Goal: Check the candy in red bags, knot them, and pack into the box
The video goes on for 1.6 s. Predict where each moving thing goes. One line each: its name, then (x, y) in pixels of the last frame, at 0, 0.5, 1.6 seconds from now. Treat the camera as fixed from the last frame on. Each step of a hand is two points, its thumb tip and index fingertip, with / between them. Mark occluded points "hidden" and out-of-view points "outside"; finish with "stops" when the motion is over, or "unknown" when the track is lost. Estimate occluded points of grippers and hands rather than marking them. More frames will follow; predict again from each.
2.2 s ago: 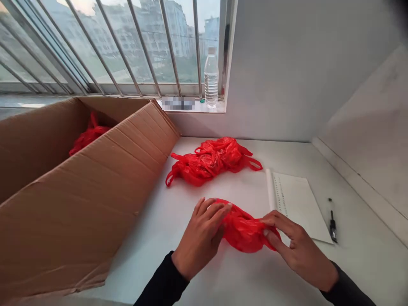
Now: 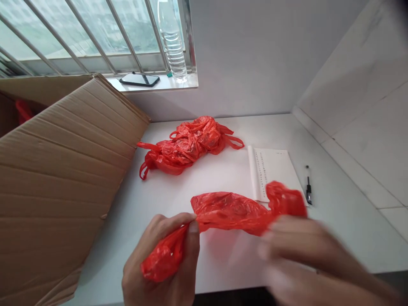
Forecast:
red plastic bag of candy: (231, 214) (224, 221) (229, 210)
left hand: (193, 225)/(197, 225) (188, 235)/(183, 220) (202, 216)/(203, 211)
right hand: (265, 250)/(245, 249) (263, 237)/(255, 252) (245, 209)/(237, 203)

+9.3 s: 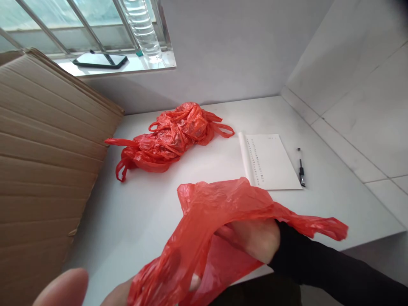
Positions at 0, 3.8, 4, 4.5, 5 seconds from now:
red plastic bag of candy: (217, 228) hidden hidden (236, 94) (240, 120)

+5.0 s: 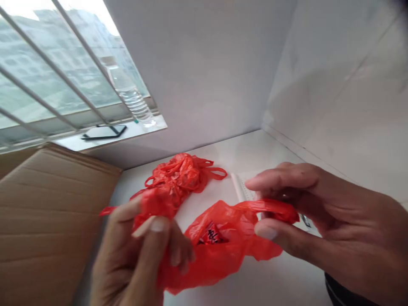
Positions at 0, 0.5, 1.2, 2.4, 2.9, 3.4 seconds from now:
red plastic bag of candy: (215, 245) (163, 300) (194, 278) (198, 244) (200, 226) (202, 228)
left hand: (161, 220)/(153, 207) (255, 290)/(238, 243) (190, 215)/(205, 222) (186, 221)/(189, 213) (164, 261)/(168, 258) (147, 250)/(163, 259)
right hand: (257, 228)/(251, 188) (232, 289)/(192, 281) (211, 244)/(214, 254) (206, 200)/(206, 204) (212, 185)/(212, 188) (219, 171)/(218, 172)

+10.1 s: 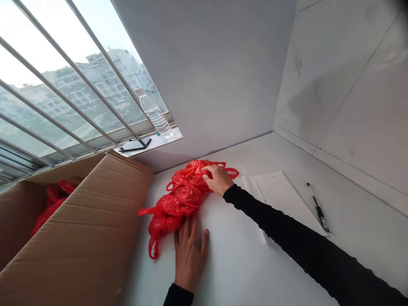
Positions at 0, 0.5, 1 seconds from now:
red plastic bag with loop handles: (199, 175) (233, 235) (242, 259)
left hand: (203, 230)/(198, 215) (219, 263)/(218, 250) (238, 283)/(228, 259)
right hand: (205, 176)/(201, 171) (242, 252)/(234, 246) (280, 263)/(269, 262)

